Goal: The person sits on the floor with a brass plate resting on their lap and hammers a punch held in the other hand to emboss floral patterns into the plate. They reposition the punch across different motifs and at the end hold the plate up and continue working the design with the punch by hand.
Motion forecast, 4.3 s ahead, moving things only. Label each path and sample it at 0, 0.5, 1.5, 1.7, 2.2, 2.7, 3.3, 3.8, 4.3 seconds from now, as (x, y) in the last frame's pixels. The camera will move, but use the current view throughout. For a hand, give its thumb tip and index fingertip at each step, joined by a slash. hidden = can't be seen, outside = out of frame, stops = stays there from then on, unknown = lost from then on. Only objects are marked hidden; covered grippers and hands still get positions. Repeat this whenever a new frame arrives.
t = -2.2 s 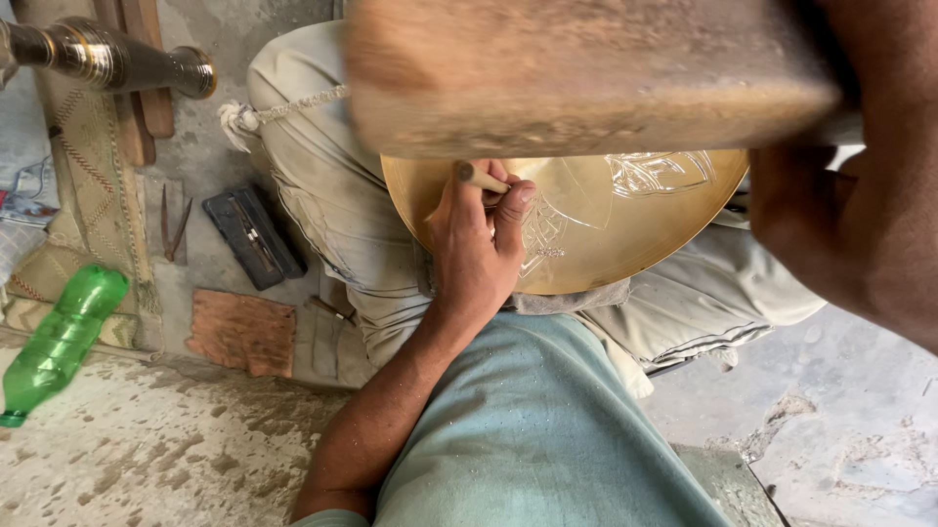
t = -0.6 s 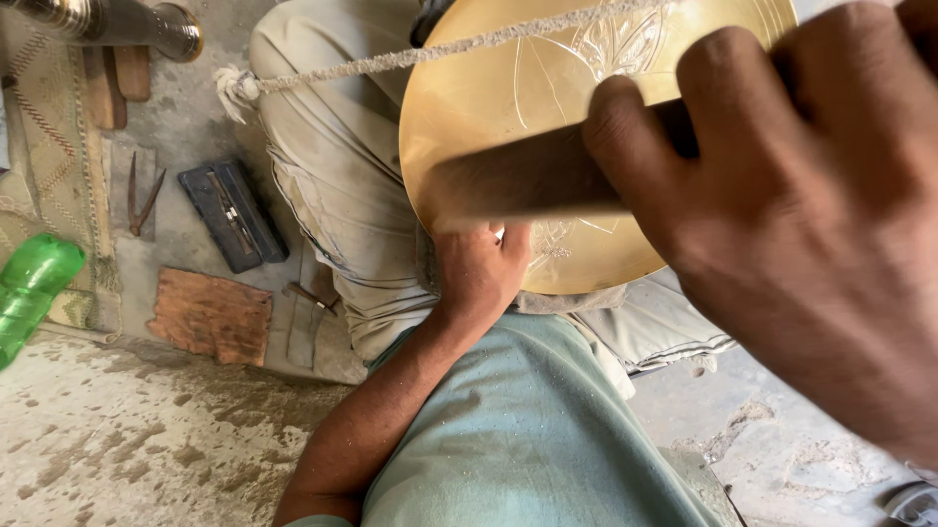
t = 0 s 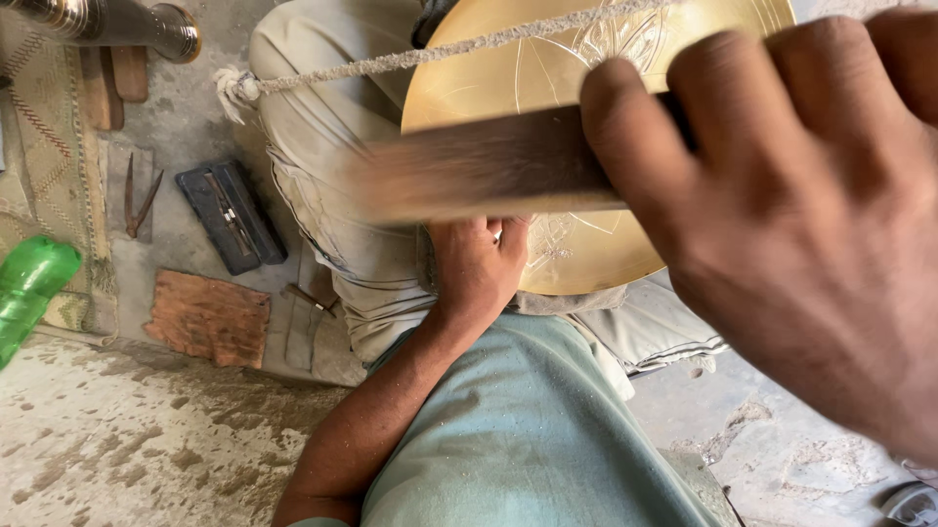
wooden mallet stick: (616, 154) (556, 191) (612, 138) (555, 168) (710, 230) (788, 252) (788, 226) (747, 205) (647, 203)
metal engraving punch: hidden hidden hidden hidden (455, 182) (585, 170) (601, 179) (572, 178) hidden
left hand: (531, 205)/(516, 199) (531, 229)/(527, 213) (524, 206)/(515, 201) (507, 215)/(506, 195) (509, 190)/(479, 165) (578, 203)/(598, 151) (579, 200)/(605, 167) (567, 191)/(593, 163) (501, 224)/(500, 207)
right hand: (643, 145)/(618, 51) (635, 185)/(592, 67) (687, 142)/(647, 49) (672, 136)/(641, 46) (793, 252)/(777, 167) (732, 282)/(786, 272) (744, 260)/(798, 208) (774, 224)/(776, 180) (705, 182)/(689, 134)

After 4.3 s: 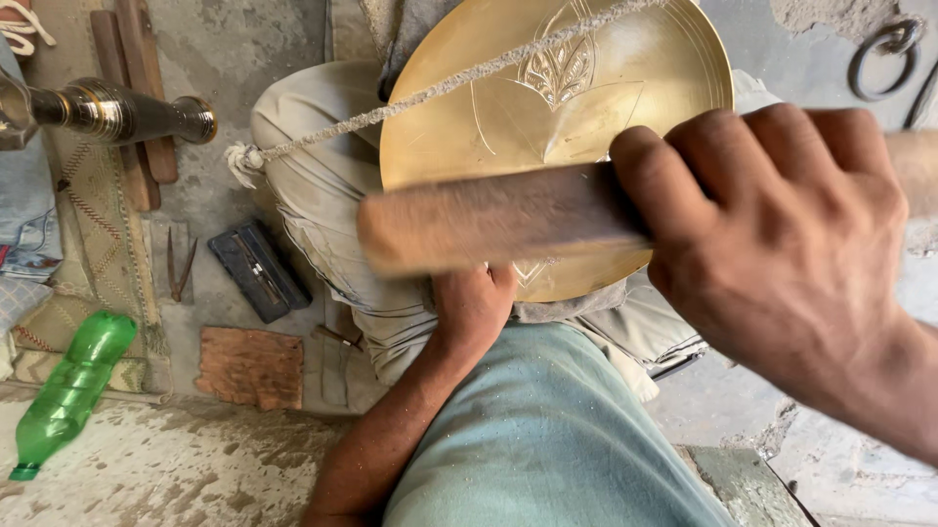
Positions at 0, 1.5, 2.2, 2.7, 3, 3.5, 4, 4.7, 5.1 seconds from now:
wooden mallet stick: (616, 205) (745, 178) (681, 145) (673, 145) (687, 121) (657, 141) (660, 152) (650, 128) (652, 114)
metal engraving punch: hidden (515, 185) (518, 194) (505, 201) (505, 194) (503, 194) (511, 211) (500, 196) (500, 203)
left hand: (502, 244)/(499, 228) (537, 204)/(522, 157) (531, 204)/(515, 179) (531, 208)/(502, 206) (532, 209)/(509, 188) (532, 209)/(508, 200) (532, 215)/(508, 190) (526, 213)/(502, 203) (527, 213)/(505, 205)
right hand: (665, 177)/(639, 137) (801, 217)/(797, 173) (735, 150)/(727, 86) (743, 159)/(702, 104) (771, 148)/(735, 85) (704, 155)/(706, 90) (744, 174)/(702, 104) (725, 148)/(692, 89) (736, 150)/(691, 79)

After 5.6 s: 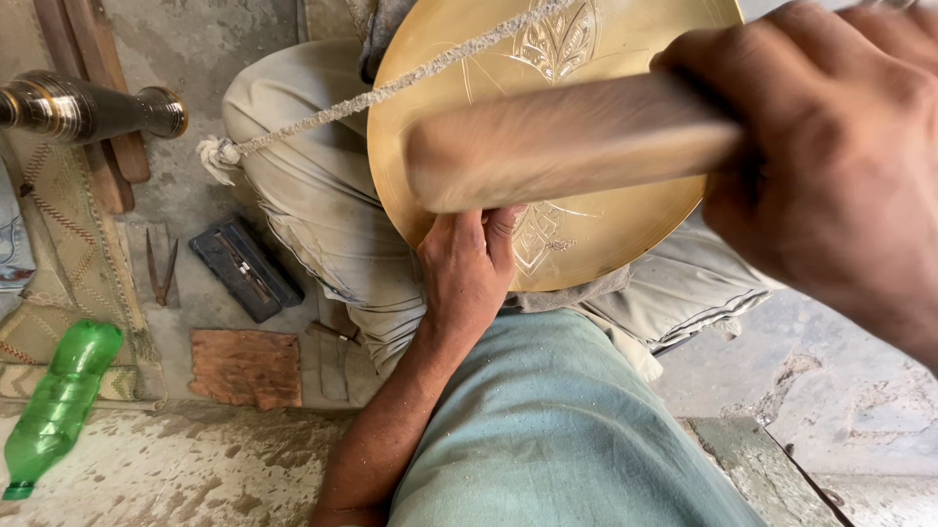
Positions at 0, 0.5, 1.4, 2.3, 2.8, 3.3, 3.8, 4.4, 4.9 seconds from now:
wooden mallet stick: (645, 129) (656, 126) (774, 255) (689, 153) (703, 158) (688, 165) (676, 149) (643, 156) (722, 181)
metal engraving punch: hidden hidden (502, 166) (529, 154) (526, 168) (512, 175) (486, 185) (486, 169) (487, 155)
left hand: (520, 199)/(499, 189) (522, 201)/(498, 185) (514, 191)/(504, 146) (532, 185)/(530, 138) (523, 190)/(529, 148) (524, 193)/(515, 157) (509, 198)/(486, 180) (496, 208)/(470, 195) (518, 177)/(489, 151)
right hand: (700, 119)/(684, 63) (727, 126)/(711, 58) (713, 278)/(742, 275) (700, 169)/(711, 116) (715, 175)/(705, 124) (699, 179)/(699, 120) (682, 137)/(682, 102) (642, 153)/(643, 113) (757, 201)/(761, 139)

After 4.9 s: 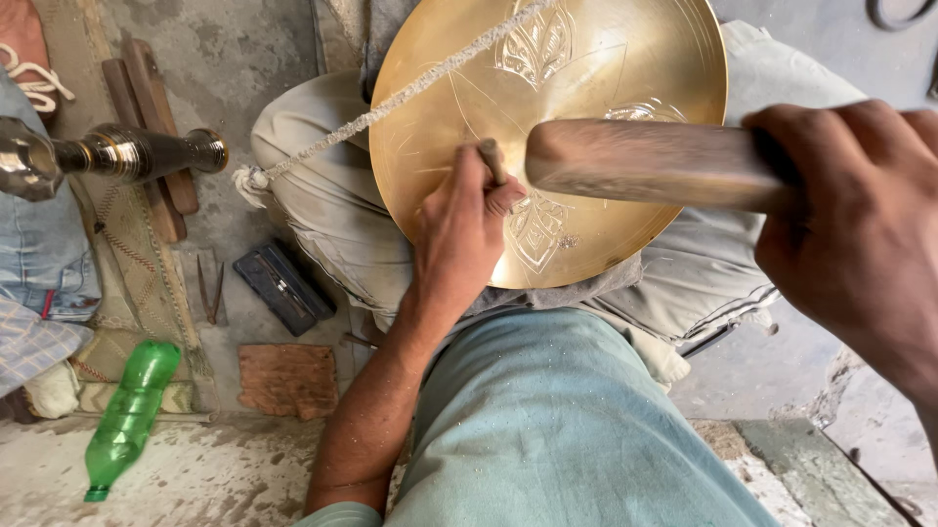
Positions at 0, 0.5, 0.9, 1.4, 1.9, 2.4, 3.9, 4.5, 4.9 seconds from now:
wooden mallet stick: (725, 168) (744, 179) (728, 255) (756, 255) (688, 268) (679, 259) (636, 114) (729, 154) (847, 160)
metal engraving punch: (494, 164) (577, 186) (583, 209) (583, 203) (588, 219) (574, 217) (470, 199) (561, 168) (592, 185)
left hand: (526, 182)/(496, 160) (559, 208)/(584, 170) (550, 209)/(600, 191) (530, 202)/(600, 186) (550, 210)/(601, 205) (527, 209)/(599, 200) (502, 198)/(480, 200) (534, 181)/(559, 156) (543, 188)/(588, 172)
right hand: (764, 185)/(759, 122) (719, 251)/(770, 197) (690, 295)/(742, 260) (682, 294)/(722, 276) (673, 306)/(710, 269) (692, 300)/(734, 267) (739, 110)/(689, 30) (779, 157)/(787, 106) (756, 217)/(795, 162)

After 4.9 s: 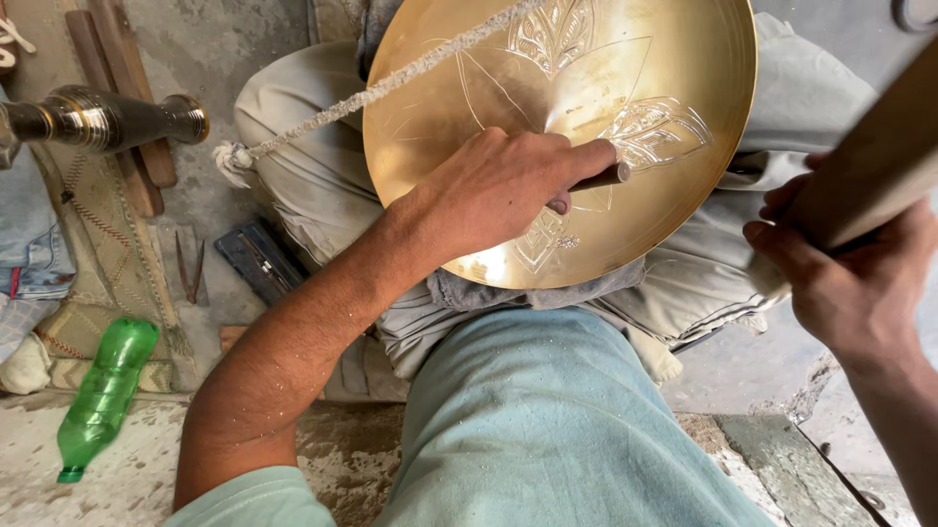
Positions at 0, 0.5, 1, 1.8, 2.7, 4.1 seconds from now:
wooden mallet stick: (865, 168) (707, 117) (644, 170) (817, 194) (656, 215) (672, 160)
metal engraving punch: (598, 179) (538, 148) (553, 155) (574, 166) (574, 164) (535, 170)
left hand: (546, 179)/(595, 164) (532, 168)/(532, 133) (506, 186)/(480, 159) (554, 178)/(589, 153) (555, 174)/(587, 154) (552, 185)/(543, 168)
right hand: (764, 221)/(810, 167) (750, 150)/(769, 84) (723, 180)/(703, 139) (676, 261)/(723, 254) (622, 276)/(661, 271) (710, 197)/(737, 146)

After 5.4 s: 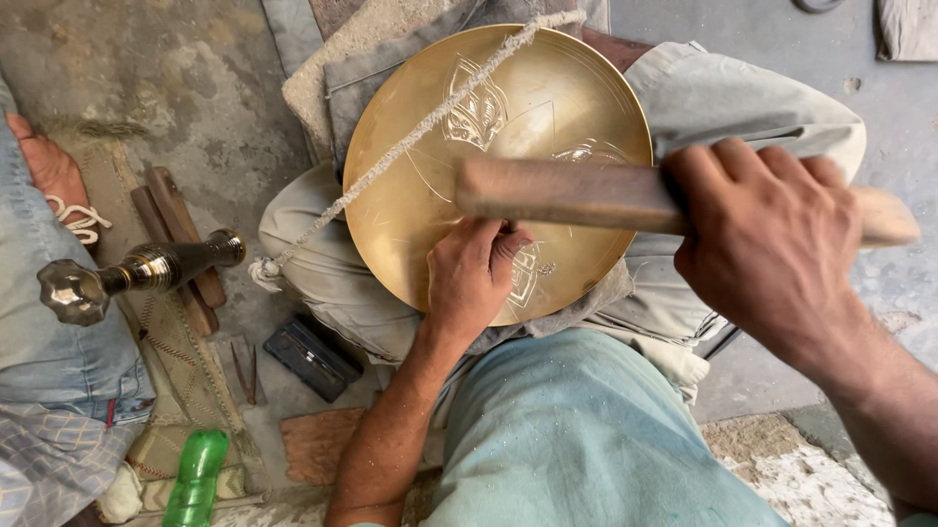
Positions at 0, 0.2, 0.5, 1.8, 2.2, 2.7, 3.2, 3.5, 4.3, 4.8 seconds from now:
wooden mallet stick: (667, 201) (642, 175) (662, 178) (689, 160) (663, 215) (680, 199) (632, 174) (630, 170) (693, 217) (672, 310)
metal engraving punch: (509, 227) (510, 222) (524, 219) (537, 218) (538, 227) (536, 219) (475, 231) (483, 259) (542, 233) (585, 274)
left hand: (530, 228)/(511, 219) (532, 228)/(512, 217) (536, 234)/(529, 215) (533, 236)/(538, 212) (538, 241)/(541, 219) (541, 242)/(538, 213) (508, 237)/(493, 239) (513, 245)/(498, 246) (546, 248)/(545, 223) (545, 266)/(589, 260)
right hand: (699, 190)/(695, 163) (680, 191)/(674, 138) (686, 199)/(677, 149) (680, 242)/(690, 193) (700, 238)/(697, 185) (708, 220)/(714, 188) (680, 217)/(687, 148) (605, 176)/(601, 139) (724, 242)/(731, 192) (687, 333)/(709, 302)

